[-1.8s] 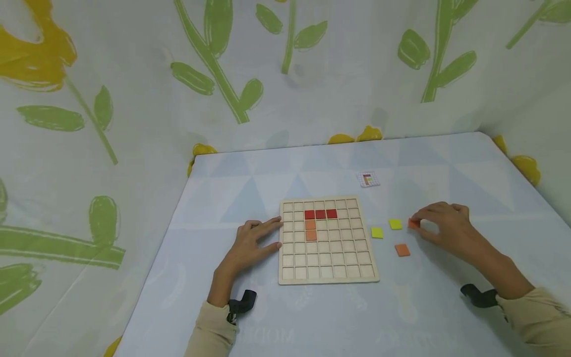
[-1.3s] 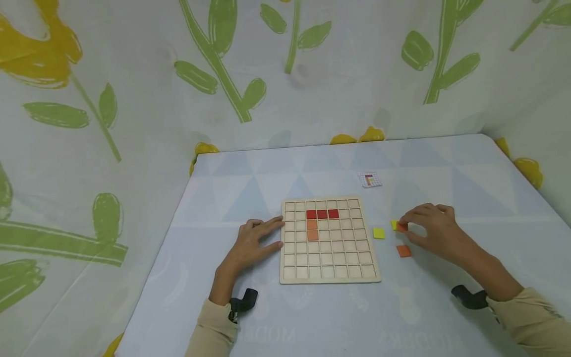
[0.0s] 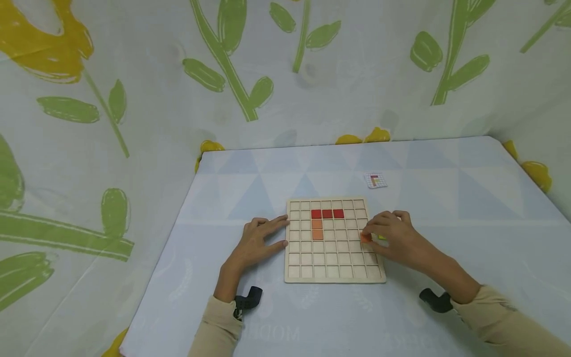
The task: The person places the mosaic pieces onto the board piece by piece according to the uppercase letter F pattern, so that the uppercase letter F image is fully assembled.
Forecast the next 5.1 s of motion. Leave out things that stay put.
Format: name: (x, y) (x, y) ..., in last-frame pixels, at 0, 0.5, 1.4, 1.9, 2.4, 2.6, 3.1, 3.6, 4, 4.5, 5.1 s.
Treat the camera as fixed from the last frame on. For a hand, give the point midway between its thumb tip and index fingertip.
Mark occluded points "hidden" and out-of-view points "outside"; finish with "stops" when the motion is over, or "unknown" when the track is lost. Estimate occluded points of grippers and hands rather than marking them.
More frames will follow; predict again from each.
orange square tile: (366, 238) (350, 240) (324, 245) (318, 245) stops
orange square tile: (410, 252) (410, 252) (410, 252) (410, 252) (410, 252) (410, 252) (410, 252) (410, 252) (410, 251) (402, 250) (391, 248)
right hand: (365, 242) (348, 245) (322, 250) (316, 249) (332, 246) (348, 245) (379, 245) (401, 251) (408, 255) (401, 253) (389, 252)

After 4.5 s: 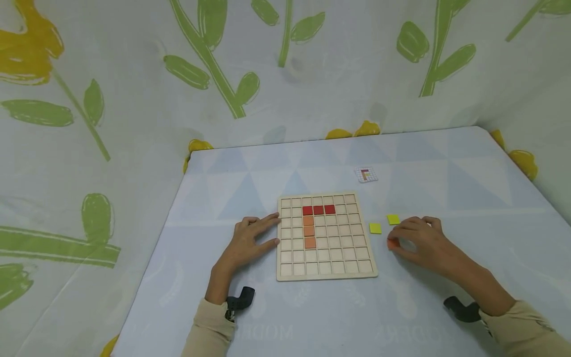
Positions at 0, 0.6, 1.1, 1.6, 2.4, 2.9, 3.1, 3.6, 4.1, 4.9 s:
orange square tile: (393, 244) (381, 243) (367, 244) (348, 249) (317, 255) (310, 255) stops
right hand: (391, 247) (379, 246) (364, 248) (345, 254) (313, 256) (309, 256) (312, 255) (318, 266) (349, 238) (373, 229)

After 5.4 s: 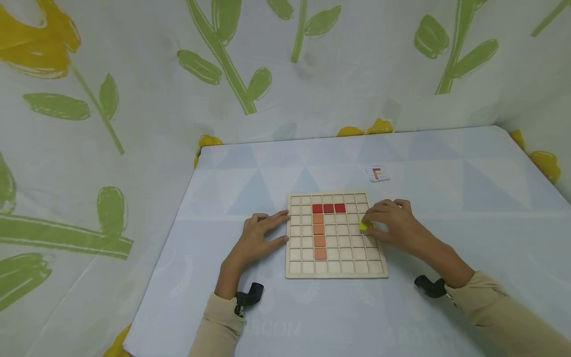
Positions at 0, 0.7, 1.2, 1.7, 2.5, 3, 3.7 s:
yellow square tile: (364, 226) (334, 229) stops
yellow square tile: (406, 220) (406, 220) (406, 220) (406, 220) (406, 220) (397, 221) (364, 226)
right hand: (365, 229) (335, 231) (330, 232) (354, 226) (407, 223) (400, 224) (368, 230)

